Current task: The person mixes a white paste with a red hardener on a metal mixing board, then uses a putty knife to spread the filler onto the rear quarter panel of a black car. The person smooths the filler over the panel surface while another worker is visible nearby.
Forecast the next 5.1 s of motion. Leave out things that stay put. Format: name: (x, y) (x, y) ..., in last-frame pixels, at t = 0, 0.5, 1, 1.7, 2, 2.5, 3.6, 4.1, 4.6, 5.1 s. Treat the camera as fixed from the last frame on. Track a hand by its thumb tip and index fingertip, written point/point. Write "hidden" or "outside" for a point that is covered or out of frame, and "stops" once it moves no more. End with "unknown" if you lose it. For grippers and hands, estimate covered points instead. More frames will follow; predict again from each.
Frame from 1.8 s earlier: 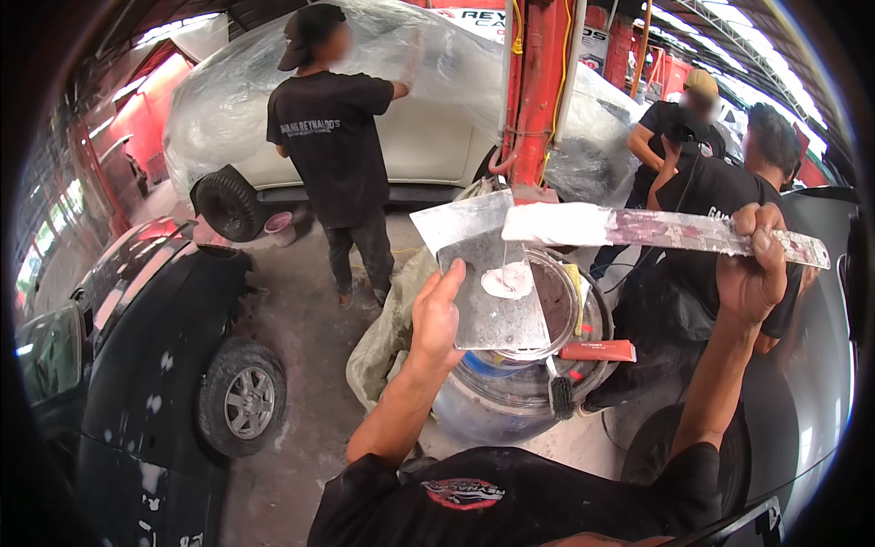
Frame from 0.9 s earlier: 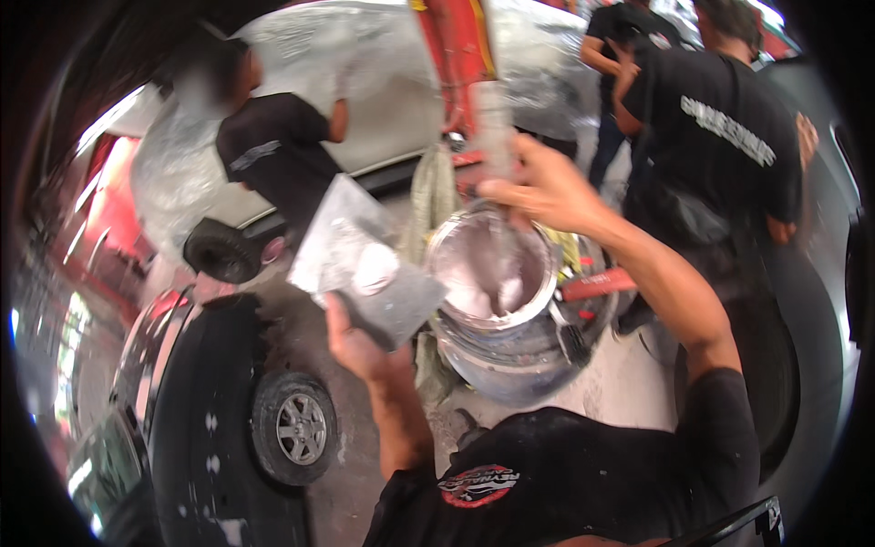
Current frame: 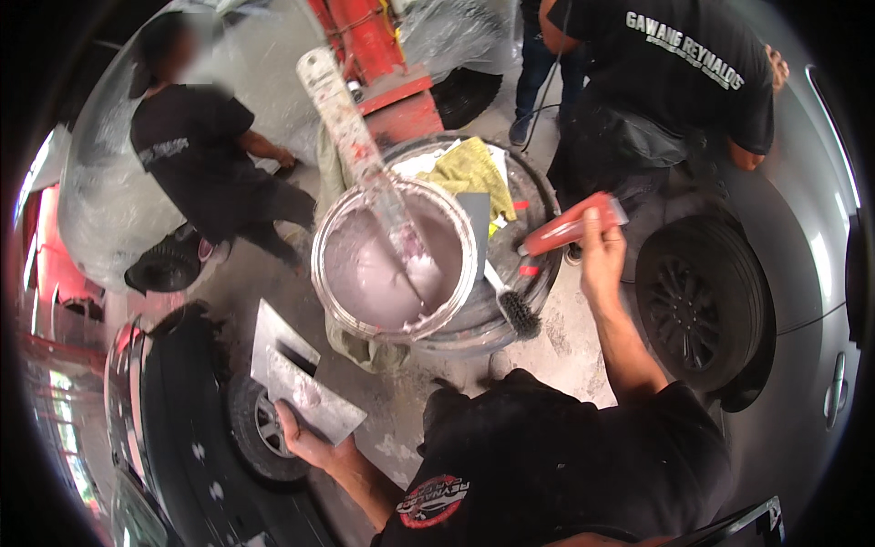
rectangular metal mixing board: (314, 398) (351, 400) (347, 447) (348, 452) (341, 457) (321, 475) (347, 461) (355, 476) (365, 484) (366, 483)
wide metal putty spreader: (278, 342) (316, 360) (312, 415) (311, 430) (305, 441) (285, 463) (312, 431) (318, 438) (321, 444) (328, 444)
red hardener tube: (571, 226) (485, 407) (440, 401) (415, 417) (379, 421) (370, 421) (408, 442) (409, 446) (399, 462) (415, 440)
left hand: (278, 406)/(283, 379) (311, 405)/(326, 386) (314, 456)/(322, 435) (320, 459)/(332, 445) (315, 464)/(324, 451) (298, 485)/(304, 468) (318, 468)/(328, 453) (321, 478)/(333, 459) (335, 482)/(350, 466) (339, 482)/(356, 461)
right hand: (596, 209)/(584, 206) (467, 424)/(457, 404) (437, 435)/(433, 431) (421, 428)/(427, 439) (384, 435)/(392, 438) (376, 460)/(365, 440) (393, 458)/(384, 448) (389, 472)/(378, 455) (373, 483)/(370, 472) (396, 471)/(392, 459)

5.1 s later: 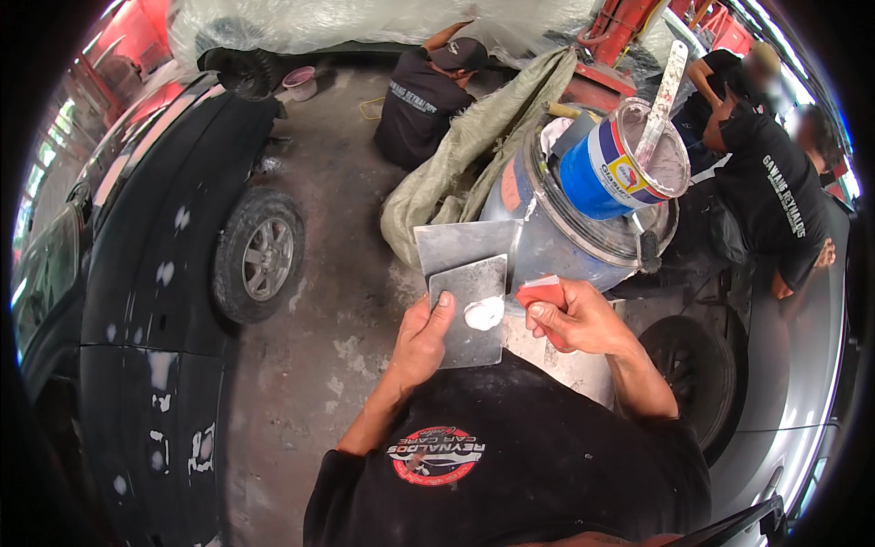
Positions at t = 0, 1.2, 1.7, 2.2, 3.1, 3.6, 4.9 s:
rectangular metal mixing board: (469, 313) (486, 321) (492, 324) (489, 325) (482, 322) stops
wide metal putty spreader: (465, 246) (490, 254) (498, 257) (496, 258) (486, 254) stops
red hardener tube: (540, 295) (529, 300) (533, 300) (526, 303) (525, 299) (522, 294) (522, 289)
left hand: (445, 293)/(466, 287) (470, 303)/(487, 293) (475, 306)/(492, 296) (467, 306)/(487, 298) (457, 299)/(474, 294) (457, 296)/(479, 294) (456, 295)/(481, 286)
right hand: (529, 306)/(517, 299) (531, 308)/(533, 307) (535, 309)/(548, 308) (529, 312)/(541, 310) (522, 304)/(534, 310) (516, 296)/(514, 299) (509, 289)/(525, 297)

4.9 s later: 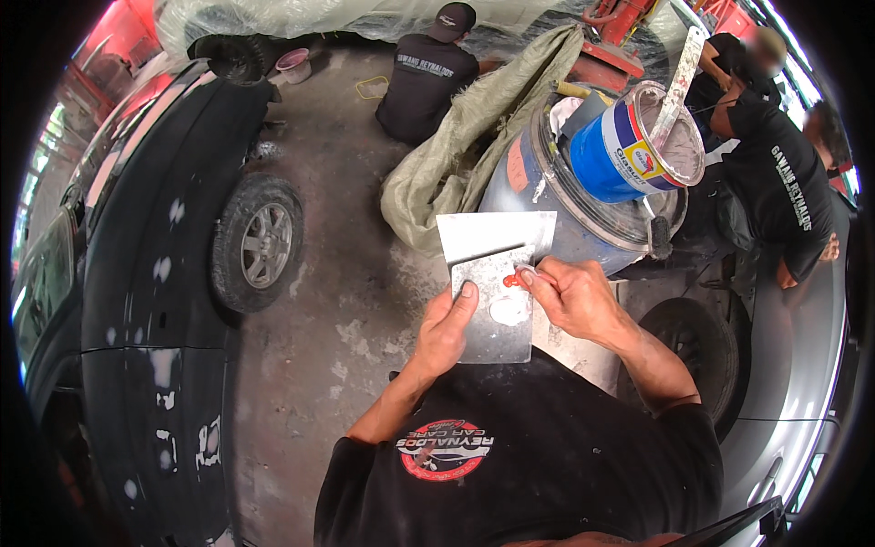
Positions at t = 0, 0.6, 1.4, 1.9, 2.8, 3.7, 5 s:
rectangular metal mixing board: (492, 306) (489, 303) (478, 300) (489, 255) (528, 242) (505, 231) (515, 171)
wide metal putty spreader: (495, 235) (489, 232) (479, 228) (494, 191) (523, 176) (498, 168) (496, 114)
long paste-covered stirring stick: (678, 88) (678, 88) (678, 88) (678, 88) (678, 88) (678, 88) (692, 121)
red hardener tube: (535, 276) (533, 271) (534, 263) (687, 274) (715, 220) (683, 200) (683, 200)
left hand: (468, 284)/(492, 274) (462, 281)/(488, 272) (443, 272)/(466, 265) (453, 234)/(466, 228) (496, 221)/(507, 216) (467, 211)/(481, 200) (477, 155)/(488, 142)
right hand: (523, 277)/(539, 285) (523, 282)/(525, 275) (524, 267)/(531, 281) (707, 252)/(697, 240) (738, 214)/(734, 207) (736, 191)/(724, 190) (710, 99)/(698, 122)

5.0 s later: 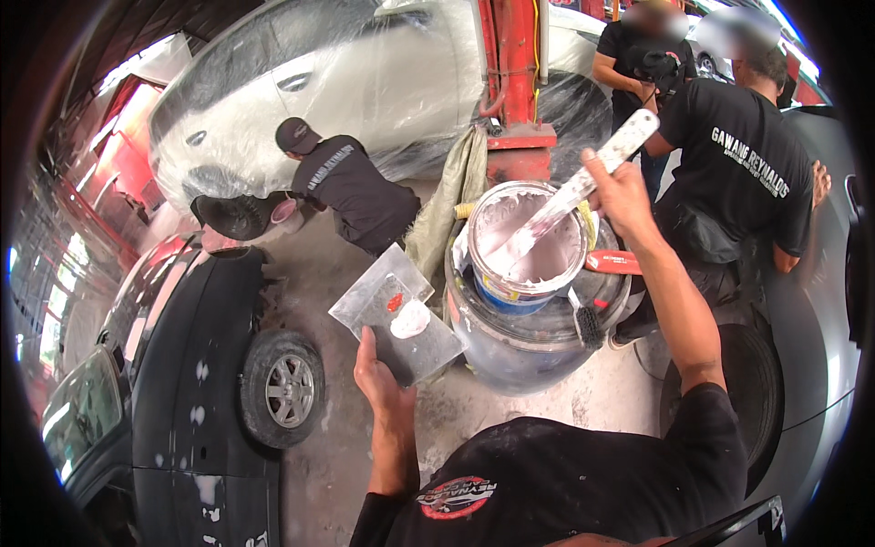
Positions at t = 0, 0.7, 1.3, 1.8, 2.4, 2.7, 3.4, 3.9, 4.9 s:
rectangular metal mixing board: (406, 331) (435, 290) (427, 331) (411, 348) (393, 352) (382, 368) (419, 376) (431, 369) (430, 377)
wide metal putty spreader: (376, 289) (392, 243) (366, 269) (354, 296) (359, 302) (352, 319) (385, 317) (404, 315) (412, 321)
long paste-covered stirring stick: (571, 191) (664, 113) (568, 188) (555, 284) (497, 317) (482, 347) (553, 259) (617, 170) (564, 172)
red hardener tube: (614, 263) (614, 263) (614, 263) (614, 263) (614, 263) (614, 263) (614, 263) (614, 263) (700, 270)
left hand: (364, 332)/(380, 313) (389, 277)/(407, 261) (372, 318)/(395, 292) (354, 340)/(377, 314) (354, 347)/(375, 325) (347, 361)/(367, 341) (378, 364)/(397, 343) (388, 362)/(405, 347) (389, 367)/(404, 356)
right hand: (584, 150)/(587, 183) (735, 90)/(727, 103) (665, 90)/(644, 95) (707, 200)/(630, 185) (649, 264)/(605, 259) (630, 302)/(598, 284) (724, 195)/(680, 198) (656, 124)/(643, 137) (723, 263)/(713, 257)

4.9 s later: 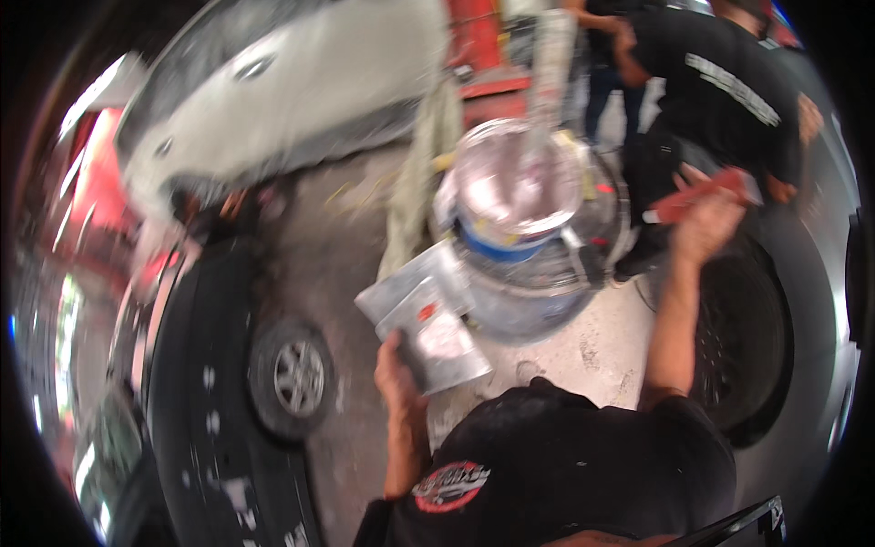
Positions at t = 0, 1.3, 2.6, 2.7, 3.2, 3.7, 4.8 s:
rectangular metal mixing board: (433, 338) (434, 401) (446, 397) (445, 398) (447, 398) (443, 397) (443, 411)
wide metal putty spreader: (406, 283) (424, 342) (426, 338) (425, 338) (429, 339) (425, 340) (424, 351)
red hardener tube: (700, 197) (443, 385) (357, 417) (346, 422) (325, 420) (318, 420) (297, 442)
left hand: (390, 335)/(403, 321) (407, 389)/(428, 382) (416, 380)/(441, 379) (415, 380)/(440, 377) (416, 380)/(445, 379) (415, 381)/(438, 375) (419, 400)/(441, 383)
right hand: (721, 191)/(710, 184) (462, 381)/(464, 380) (455, 349)/(462, 337) (455, 346)/(461, 340) (457, 346)/(482, 356) (458, 349)/(467, 347) (458, 380)/(457, 374)

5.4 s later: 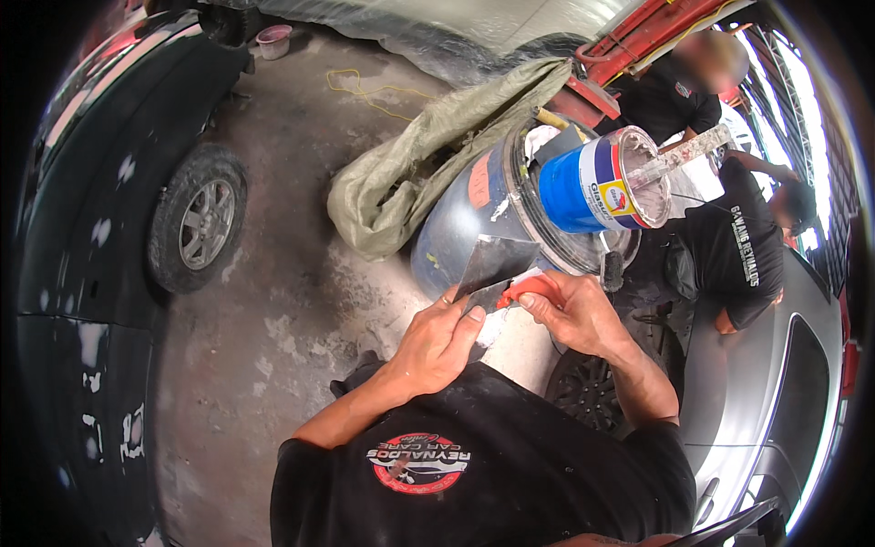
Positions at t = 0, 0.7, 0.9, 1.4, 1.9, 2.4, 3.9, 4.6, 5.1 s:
rectangular metal mixing board: (479, 320) (475, 306) (455, 285) (438, 272) (468, 268) (440, 253) (182, 280) (187, 254) (189, 131)
wide metal putty spreader: (496, 263) (498, 240) (470, 221) (452, 212) (476, 197) (423, 178) (299, 290) (319, 265) (295, 129)
red hardener tube: (529, 289) (711, 283) (701, 282) (702, 279) (638, 245) (636, 249) (636, 249) hidden hidden
left hand: (478, 311)/(488, 293) (452, 271)/(463, 272) (425, 258)/(445, 253) (414, 242)/(429, 236) (441, 235)/(459, 234) (407, 229)/(416, 206) (146, 274)/(167, 253) (156, 250)/(174, 235) (161, 128)/(178, 122)
right hand: (524, 300)/(520, 293) (602, 289)/(586, 284) (630, 274)/(605, 269) (681, 289)/(666, 282) (630, 259)/(621, 259) (490, 331)/(480, 348) (292, 291)/(257, 273) (313, 262)/(307, 261) (293, 121)/(297, 110)

